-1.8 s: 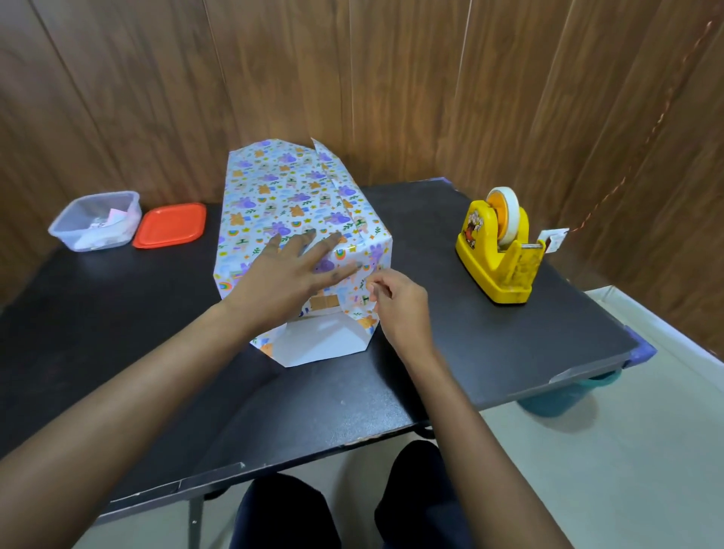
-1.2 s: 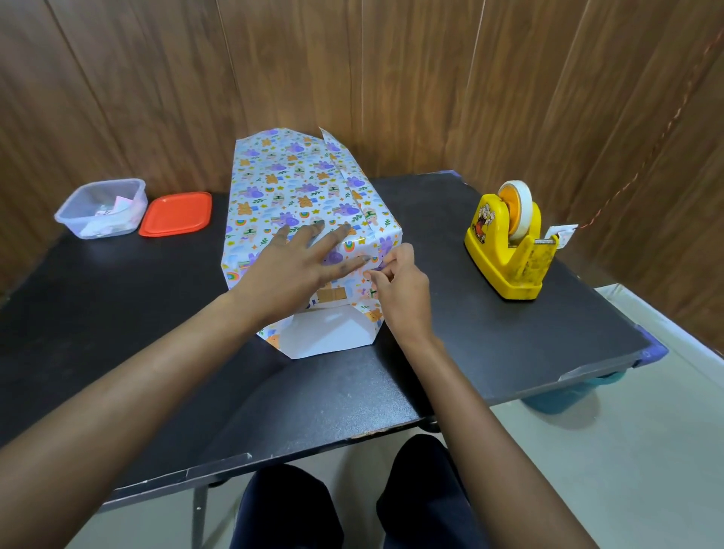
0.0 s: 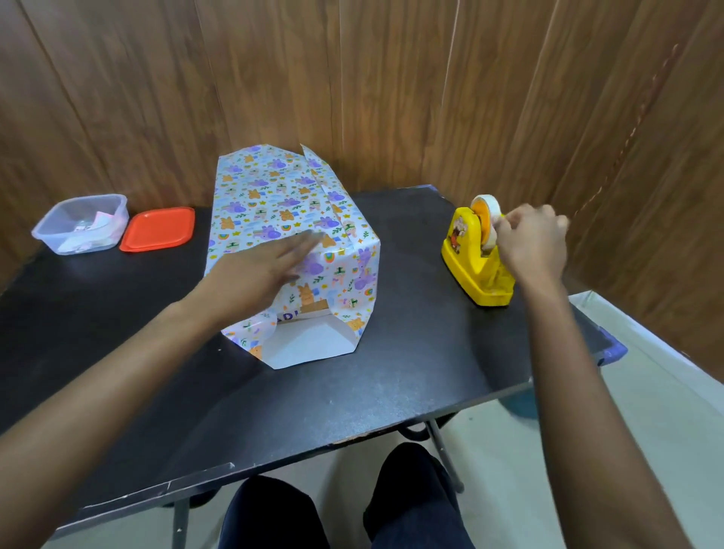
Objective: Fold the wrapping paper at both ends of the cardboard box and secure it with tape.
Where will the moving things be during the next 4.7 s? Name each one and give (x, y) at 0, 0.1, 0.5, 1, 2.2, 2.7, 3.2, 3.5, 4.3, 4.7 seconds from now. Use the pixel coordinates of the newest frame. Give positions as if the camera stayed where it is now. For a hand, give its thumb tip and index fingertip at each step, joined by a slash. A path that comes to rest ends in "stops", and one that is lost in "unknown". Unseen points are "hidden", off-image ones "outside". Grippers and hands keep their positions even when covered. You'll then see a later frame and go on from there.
left hand: (294, 273)/(320, 228) (276, 274)/(291, 229) (244, 278)/(244, 242) (245, 279)/(245, 244) (245, 286)/(238, 247) (250, 290)/(239, 253) (246, 289)/(242, 251) (243, 290)/(242, 251) (242, 287)/(243, 254) (232, 272)/(238, 240)
right hand: (499, 211)/(508, 223) (506, 230)/(518, 246) (500, 227)/(511, 233) (506, 254)/(505, 267) (490, 277)/(489, 281) (279, 314)/(280, 316) (256, 303)/(250, 308) (258, 300)/(251, 311) (256, 286)/(282, 310) (368, 235)/(374, 256)

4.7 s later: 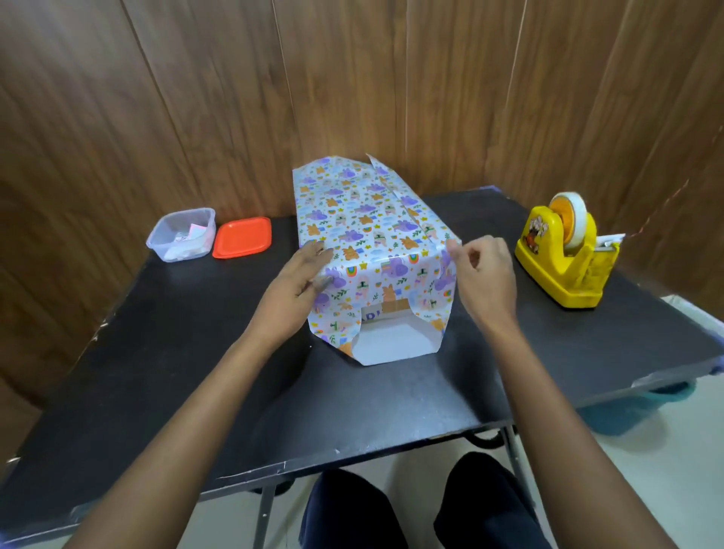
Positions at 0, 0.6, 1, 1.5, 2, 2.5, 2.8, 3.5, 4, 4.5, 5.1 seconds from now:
cardboard box in bunny-patterned wrapping paper: (373, 247) (374, 249) (376, 250) (377, 249) (374, 250) (406, 219) (381, 228) (399, 262) (394, 254) (384, 248) (382, 246)
left hand: (325, 276)/(329, 247) (312, 286)/(311, 251) (304, 282)/(309, 293) (306, 289)/(314, 293) (310, 255)/(321, 255) (374, 267)/(395, 268) (359, 277)/(371, 260) (314, 334)/(350, 363) (353, 291)/(354, 294) (327, 281)/(336, 285) (342, 288)/(346, 285)
right hand: (454, 239)/(460, 260) (458, 241)/(433, 263) (461, 236)/(457, 265) (456, 257)/(461, 268) (465, 240)/(443, 280) (476, 101)/(437, 157) (389, 204)/(377, 228) (465, 244)/(464, 248) (468, 263)/(466, 291) (460, 251)/(456, 271) (443, 273)/(438, 275)

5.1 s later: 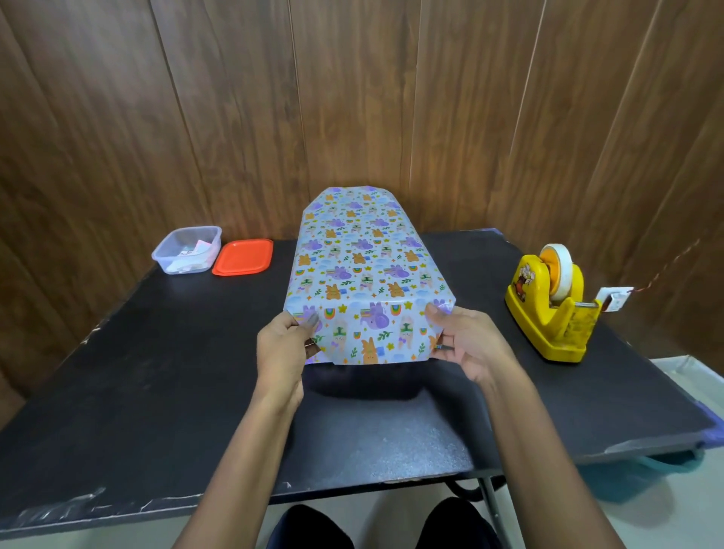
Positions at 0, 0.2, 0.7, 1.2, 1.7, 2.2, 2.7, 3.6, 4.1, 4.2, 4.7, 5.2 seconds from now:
left hand: (318, 315)/(322, 313) (320, 318)/(322, 311) (319, 342)/(316, 352) (332, 333)/(329, 270) (342, 310)/(380, 301) (335, 329)/(388, 304) (341, 322)/(391, 298) (345, 316)/(396, 299) (344, 317)/(397, 297) (343, 317)/(396, 299) (335, 326)/(393, 304) (340, 325)/(395, 301)
right hand: (420, 310)/(416, 311) (421, 315)/(416, 320) (418, 332)/(420, 346) (418, 319)/(421, 334) (418, 322)/(425, 341) (426, 327)/(435, 346) (569, 287)/(574, 303) (580, 310)/(571, 312) (555, 351)/(556, 342) (536, 344)/(529, 339) (439, 334)/(437, 327) (434, 329)/(438, 335)

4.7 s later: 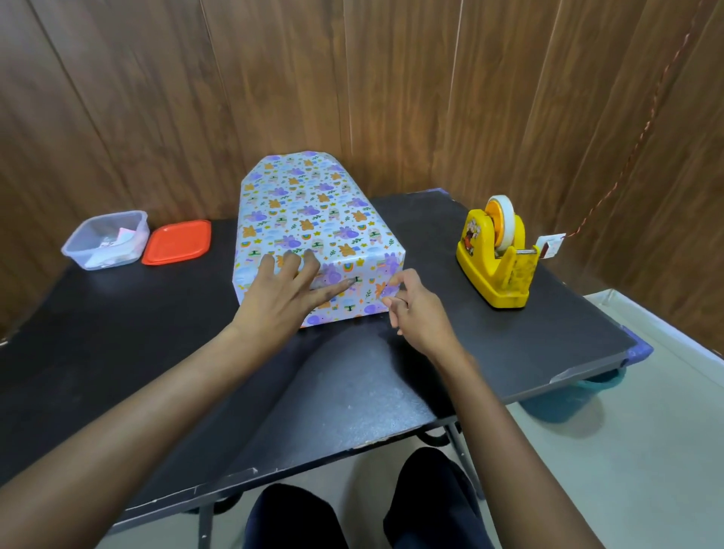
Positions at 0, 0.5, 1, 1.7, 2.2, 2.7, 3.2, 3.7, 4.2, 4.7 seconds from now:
left hand: (287, 302)/(344, 273) (292, 301)/(346, 269) (294, 301)/(345, 270) (292, 299)/(346, 273) (274, 304)/(320, 245) (271, 315)/(287, 259) (272, 317)/(292, 258) (271, 315)/(292, 258) (272, 314)/(292, 258) (269, 319)/(294, 261)
right hand: (394, 297)/(391, 290) (388, 293)/(393, 298) (379, 292)/(385, 297) (377, 294)/(398, 293) (383, 294)/(397, 295) (527, 235)/(529, 246) (524, 235)/(535, 241) (525, 253)/(527, 262) (516, 263)/(512, 266) (412, 302)/(414, 302)

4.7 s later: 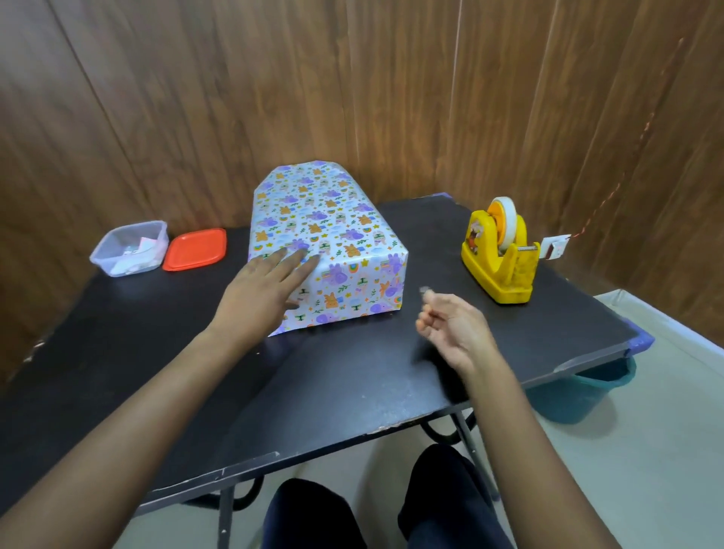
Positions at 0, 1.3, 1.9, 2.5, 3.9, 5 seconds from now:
cardboard box in bunny-patterned wrapping paper: (324, 245) (325, 244) (323, 242) (324, 243) (322, 239) (285, 120)
left hand: (287, 317)/(310, 262) (279, 291)/(317, 249) (276, 289)/(317, 247) (278, 293)/(317, 250) (288, 286)/(310, 248) (199, 216)/(210, 209)
right hand: (422, 297)/(423, 297) (303, 314)/(310, 321) (291, 312)/(290, 310) (291, 315)/(293, 323) (325, 279)/(337, 304) (392, 205)/(375, 196)

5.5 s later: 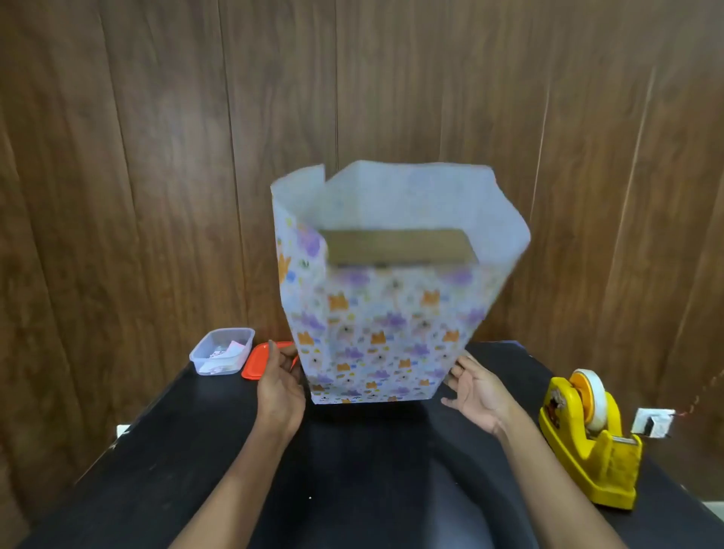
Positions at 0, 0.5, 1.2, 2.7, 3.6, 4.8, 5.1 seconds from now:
cardboard box in bunny-patterned wrapping paper: (385, 297) (382, 427) (378, 409) (379, 412) (375, 413) (401, 404) (403, 403)
left hand: (277, 341)/(303, 344) (312, 387)/(321, 385) (301, 375)/(321, 385) (295, 501)/(288, 469) (334, 394)/(326, 374) (350, 351)/(363, 348) (397, 356)/(393, 333)
right hand: (451, 355)/(437, 346) (429, 359)/(421, 358) (437, 362)/(426, 375) (324, 532)/(293, 518) (465, 416)/(458, 424) (412, 333)/(410, 324) (414, 358)/(399, 336)

